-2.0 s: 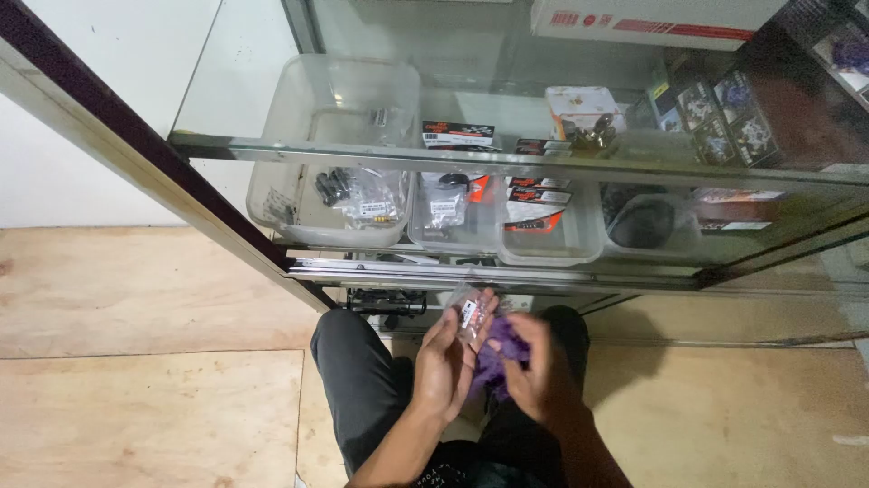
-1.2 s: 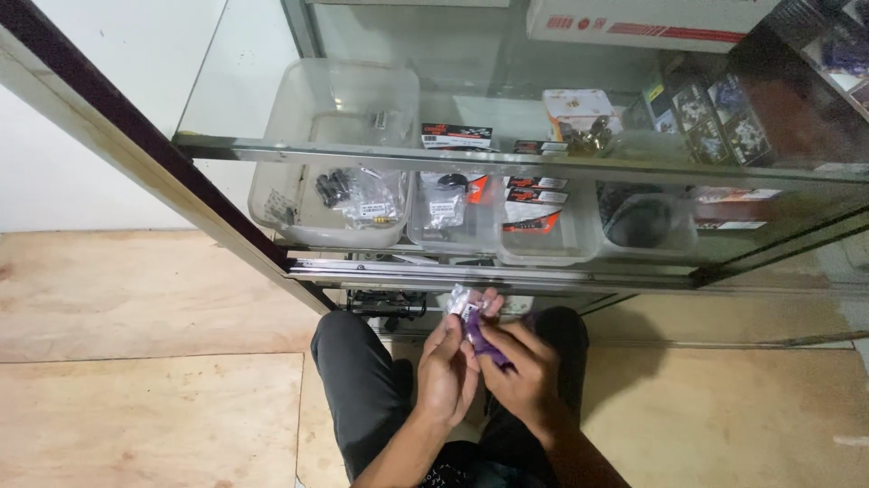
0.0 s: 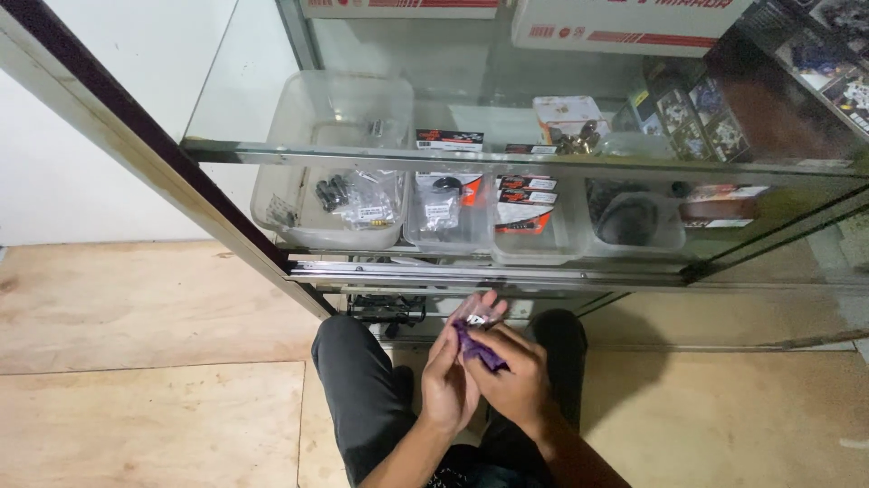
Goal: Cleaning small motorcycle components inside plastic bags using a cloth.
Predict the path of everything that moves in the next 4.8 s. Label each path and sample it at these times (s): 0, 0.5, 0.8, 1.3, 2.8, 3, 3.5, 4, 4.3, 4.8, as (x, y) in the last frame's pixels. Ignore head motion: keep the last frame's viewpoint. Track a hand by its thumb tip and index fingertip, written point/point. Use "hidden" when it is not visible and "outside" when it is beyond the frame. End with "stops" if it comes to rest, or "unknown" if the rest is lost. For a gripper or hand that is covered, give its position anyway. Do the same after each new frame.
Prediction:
purple cloth: (477, 348) (466, 340) (478, 328) (475, 346) (514, 330) (476, 354) (485, 339) (505, 332) (492, 340) (483, 345)
small clear parts bag with white label: (474, 316) (470, 315) (464, 321) (464, 313) (485, 299) (460, 307) (467, 307) (469, 321) (469, 322) (473, 317)
left hand: (456, 333)/(477, 295) (435, 324)/(486, 303) (459, 334)/(481, 325) (439, 324)/(477, 302) (439, 322)/(457, 301) (458, 322)/(476, 300) (456, 329)/(482, 317) (456, 334)/(480, 336) (455, 332)/(486, 327) (450, 327)/(486, 329)
right hand: (470, 351)/(467, 331) (458, 346)/(458, 327) (469, 322)/(471, 307) (469, 341)/(471, 326) (519, 325)/(525, 319) (475, 354)/(470, 343) (476, 333)/(480, 322) (493, 326)/(500, 309) (487, 319)/(493, 307) (477, 333)/(474, 320)

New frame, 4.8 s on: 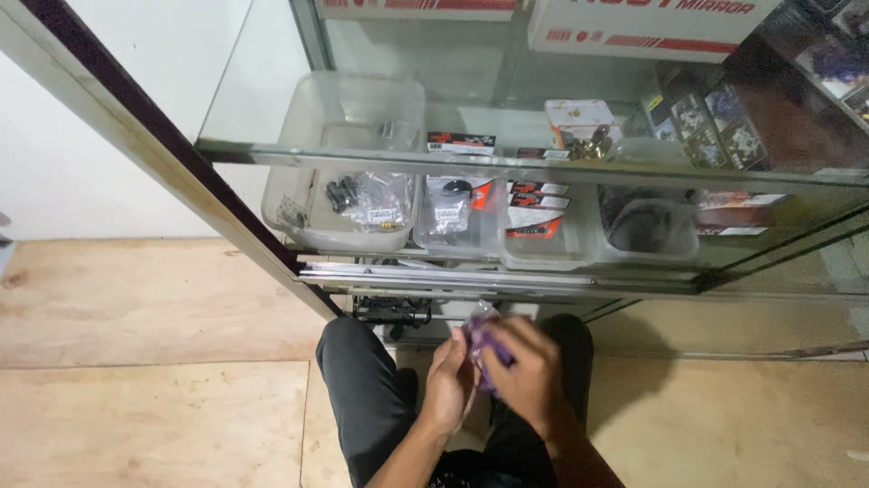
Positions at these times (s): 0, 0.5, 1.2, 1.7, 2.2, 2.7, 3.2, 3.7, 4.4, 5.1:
purple cloth: (489, 348) (492, 353) (498, 368) (486, 374) (497, 350) (512, 344) (494, 359) (487, 355) (522, 353) (521, 351)
small clear parts bag with white label: (479, 320) (475, 342) (469, 323) (483, 323) (481, 321) (481, 333) (472, 333) stops
left hand: (456, 330)/(492, 332) (450, 331)/(477, 353) (484, 347)/(476, 313) (478, 341)/(490, 325) (471, 337)/(490, 326) (471, 340)/(494, 332) (468, 337)/(491, 326) (477, 368)/(486, 366) (479, 353)/(485, 323) (480, 339)/(478, 336)
right hand: (483, 336)/(480, 323) (491, 328)/(491, 318) (495, 349)/(497, 331) (481, 372)/(472, 351) (488, 350)/(490, 329) (496, 336)/(503, 324) (491, 341)/(492, 318) (486, 359)/(470, 338) (518, 322)/(521, 320) (505, 347)/(514, 312)

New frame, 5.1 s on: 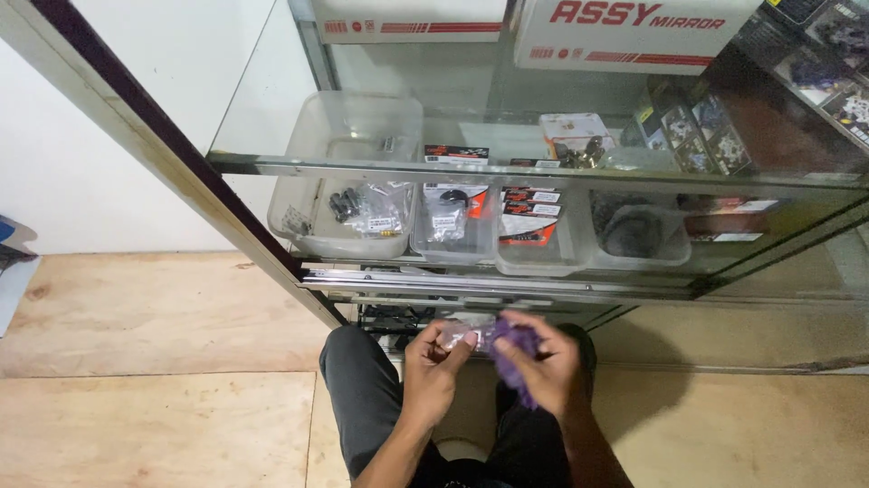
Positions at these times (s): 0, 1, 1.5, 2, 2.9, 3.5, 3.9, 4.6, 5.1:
purple cloth: (513, 352) (530, 388) (544, 394) (540, 392) (531, 395) (538, 409) (561, 414) (516, 398) (500, 359)
small clear parts bag with white label: (466, 336) (454, 234) (460, 225) (460, 226) (443, 223) stops
small clear parts bag with white label: (387, 145) (387, 145) (387, 145) (387, 145) (387, 145) hidden hidden (382, 272) (440, 298)
left hand: (473, 341)/(470, 338) (443, 234)/(454, 235) (439, 222)/(461, 206) (443, 213)/(444, 211) (370, 230)/(366, 235) (394, 146)/(382, 126) (373, 155)/(373, 148) (389, 279)/(389, 297) (448, 312)/(441, 279)
right hand: (497, 349)/(506, 315) (515, 370)/(518, 351) (529, 377)/(530, 362) (525, 377)/(527, 362) (518, 374)/(520, 363) (527, 391)/(526, 381) (554, 406)/(558, 396) (507, 391)/(506, 376) (497, 354)/(494, 334)

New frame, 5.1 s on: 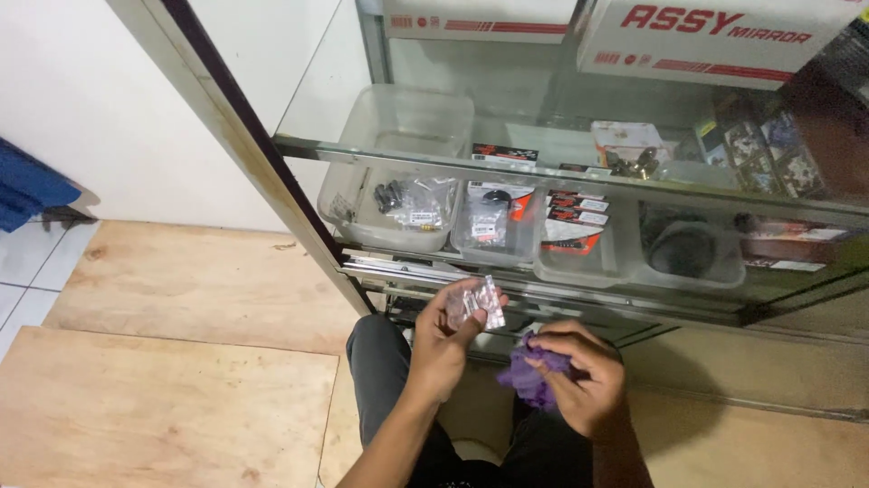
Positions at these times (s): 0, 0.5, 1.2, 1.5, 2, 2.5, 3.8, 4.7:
purple cloth: (535, 371) (521, 338) (533, 325) (544, 329) (536, 338) (548, 343) (571, 344) (553, 348)
small clear parts bag with white label: (477, 302) (493, 324) (499, 325) (511, 331) (503, 324) (509, 334) (520, 348) (507, 340)
left hand: (485, 317)/(480, 283) (499, 345)/(500, 303) (503, 342)/(502, 302) (504, 353)/(509, 305) (502, 342)/(504, 304) (506, 363)/(516, 314) (518, 360)/(527, 338) (513, 348)/(520, 329)
right hand: (532, 366)/(530, 345) (534, 301)/(536, 285) (533, 324)/(532, 306) (554, 320)/(553, 297) (544, 325)/(547, 310) (553, 316)/(559, 305) (577, 327)/(576, 316) (545, 344)/(552, 337)

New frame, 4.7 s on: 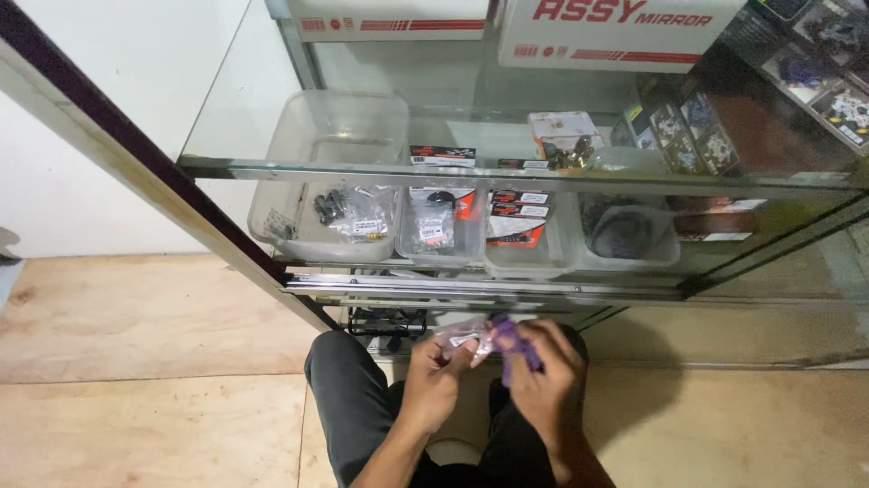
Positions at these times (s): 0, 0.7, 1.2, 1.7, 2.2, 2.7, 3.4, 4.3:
purple cloth: (512, 343) (515, 335) (518, 327) (509, 337) (488, 352) (488, 354) (476, 366) (502, 335)
small clear parts bag with white label: (468, 340) (468, 343) (481, 353) (479, 351) (475, 361) (469, 344) stops
left hand: (474, 347)/(481, 327) (479, 358)/(480, 321) (493, 370)/(497, 333) (486, 372)/(493, 325) (482, 387)/(489, 381) (484, 373)/(493, 340) (472, 393)/(499, 341) (483, 364)/(487, 326)
right hand: (505, 340)/(510, 332) (495, 331)/(502, 323) (505, 305)/(510, 298) (500, 324)/(498, 311) (478, 344)/(478, 335) (482, 351)/(481, 347) (482, 367)/(480, 358) (500, 339)/(499, 320)

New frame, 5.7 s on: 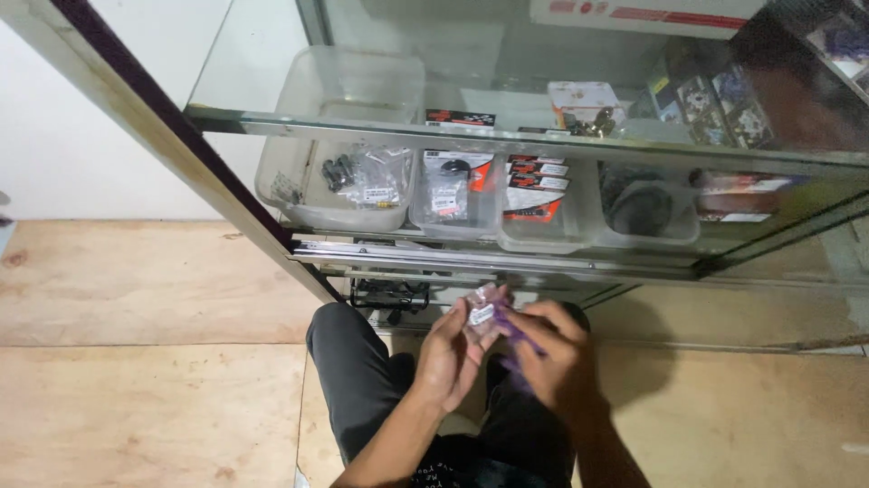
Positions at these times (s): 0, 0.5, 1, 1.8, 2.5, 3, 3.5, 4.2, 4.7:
purple cloth: (515, 339) (502, 336) (515, 327) (510, 344) (519, 356) (535, 385) (515, 373) (526, 335) (545, 303)
small clear parts bag with white label: (481, 310) (475, 317) (481, 321) (496, 347) (494, 349) (500, 327) (498, 319) (487, 321) (490, 331)
left hand: (462, 301)/(496, 290) (449, 305)/(484, 292) (456, 311)/(488, 299) (492, 338)/(510, 321) (500, 360)/(519, 344) (489, 342)/(498, 308) (511, 347)/(517, 313) (460, 313)/(493, 295) (460, 320)/(500, 309)
right hand: (520, 341)/(507, 314) (511, 340)/(492, 312) (514, 323)/(512, 309) (519, 331)/(505, 307) (515, 320)/(496, 296) (553, 336)/(534, 327) (523, 338)/(508, 324) (520, 334)/(529, 319) (548, 294)/(553, 290)

